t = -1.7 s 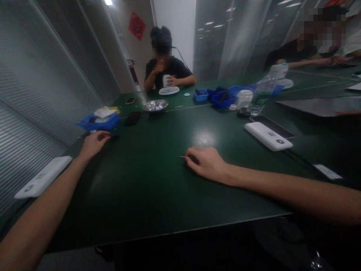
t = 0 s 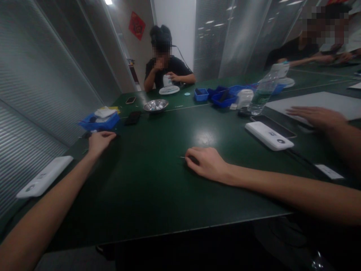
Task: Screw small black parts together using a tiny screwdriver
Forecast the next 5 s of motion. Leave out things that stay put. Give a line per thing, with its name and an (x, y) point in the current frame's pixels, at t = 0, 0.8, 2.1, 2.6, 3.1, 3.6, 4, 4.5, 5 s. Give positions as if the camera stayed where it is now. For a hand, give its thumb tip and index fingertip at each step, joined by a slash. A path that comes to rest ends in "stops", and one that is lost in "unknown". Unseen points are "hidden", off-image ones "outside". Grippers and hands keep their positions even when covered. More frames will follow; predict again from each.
small black plastic part: (116, 136) (118, 137) (117, 136) (116, 136) (116, 136) (154, 146) (174, 164) (173, 165) (135, 137)
left hand: (116, 136)/(113, 135) (118, 137)/(117, 138) (116, 137)/(115, 134) (116, 137)/(115, 135) (115, 136)/(113, 136) (156, 150)/(160, 140) (175, 169)/(182, 154) (173, 171)/(177, 165) (136, 141)/(136, 137)

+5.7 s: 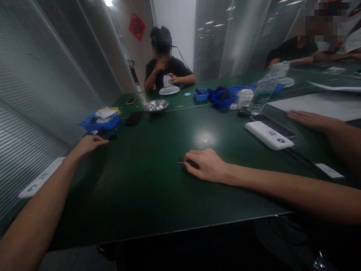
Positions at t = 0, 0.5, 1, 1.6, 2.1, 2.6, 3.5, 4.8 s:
small black plastic part: (113, 138) (113, 138) (113, 138) (113, 138) (113, 138) (113, 138) (126, 138) (175, 163)
left hand: (108, 142)/(104, 144) (107, 144)/(103, 143) (105, 141)/(101, 142) (114, 137)/(111, 135) unknown

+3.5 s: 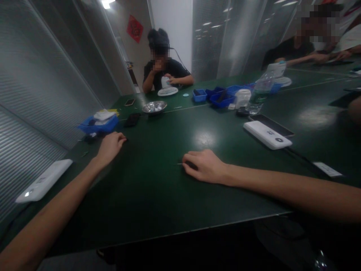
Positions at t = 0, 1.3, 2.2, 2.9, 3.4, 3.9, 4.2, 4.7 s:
tiny screwdriver: (182, 164) (180, 162) (179, 165) (182, 153) stops
small black plastic part: (125, 140) (174, 165) (176, 166) (164, 155) (115, 139) stops
left hand: (126, 140)/(126, 140) (173, 166)/(173, 162) (177, 172)/(176, 166) (163, 158)/(169, 154) (117, 140)/(118, 137) (111, 140)/(112, 140) (108, 140)/(107, 138) (117, 140)/(115, 138)
right hand: (186, 166)/(186, 166) (185, 166)/(185, 164) (183, 169)/(183, 168) (186, 155)/(186, 156) (187, 157)/(186, 158) stops

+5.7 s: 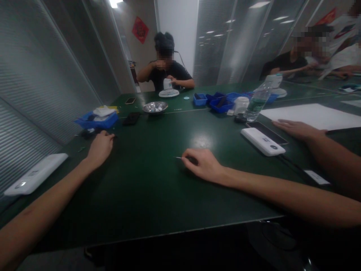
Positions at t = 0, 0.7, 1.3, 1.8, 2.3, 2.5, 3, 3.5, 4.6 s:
tiny screwdriver: (180, 158) (180, 159) (180, 160) (180, 160) (179, 164) (178, 165) (176, 168) (180, 159) (181, 160)
small black plastic part: (114, 137) (115, 137) (115, 136) (114, 137) (163, 161) (170, 167) (173, 170) (170, 169) (109, 138)
left hand: (114, 140)/(115, 139) (114, 137)/(111, 137) (114, 137)/(111, 136) (114, 137)/(111, 135) (159, 161)/(162, 158) (170, 171)/(174, 165) (171, 173)/(176, 164) (170, 173)/(175, 154) (107, 142)/(107, 137)
right hand: (184, 161)/(184, 162) (184, 162)/(183, 162) (183, 162)/(183, 163) (183, 162)/(183, 163) (182, 167)/(181, 166) (183, 168)/(181, 167) (181, 170)/(180, 169) (183, 163)/(183, 162) (184, 162)/(184, 162)

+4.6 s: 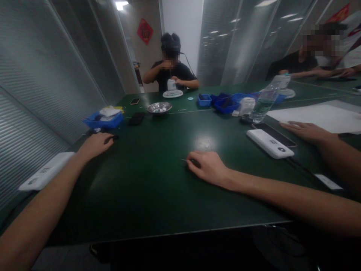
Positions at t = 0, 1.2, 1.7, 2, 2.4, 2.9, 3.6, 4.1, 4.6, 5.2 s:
tiny screwdriver: (186, 160) (186, 160) (186, 161) (186, 161) (185, 161) (186, 161) (186, 162) (186, 162) (186, 162) (183, 169)
small black plastic part: (115, 138) (115, 137) (115, 137) (116, 137) (116, 138) (116, 138) (117, 138) (119, 137) (118, 137) (176, 171)

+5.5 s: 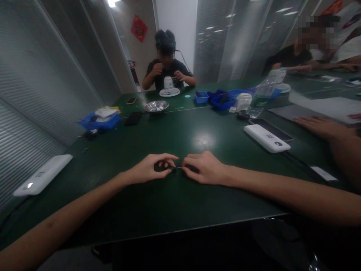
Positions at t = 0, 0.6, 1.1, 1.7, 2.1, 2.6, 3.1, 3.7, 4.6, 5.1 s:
tiny screwdriver: (180, 168) (179, 169) (181, 162) (184, 158) stops
small black plastic part: (173, 170) (175, 171) (174, 170) (172, 166) (124, 138) (117, 138) stops
left hand: (170, 173)/(178, 160) (175, 177)/(183, 159) (176, 177)/(183, 156) (168, 169)/(174, 163) (125, 141)/(125, 137) (112, 138)/(110, 135) (112, 140)/(110, 139) (110, 139)/(108, 138) (118, 138)/(117, 137) (117, 138)/(114, 137)
right hand: (186, 170)/(185, 169) (183, 172)/(183, 171) (184, 166)/(183, 164) (187, 160)/(187, 160) stops

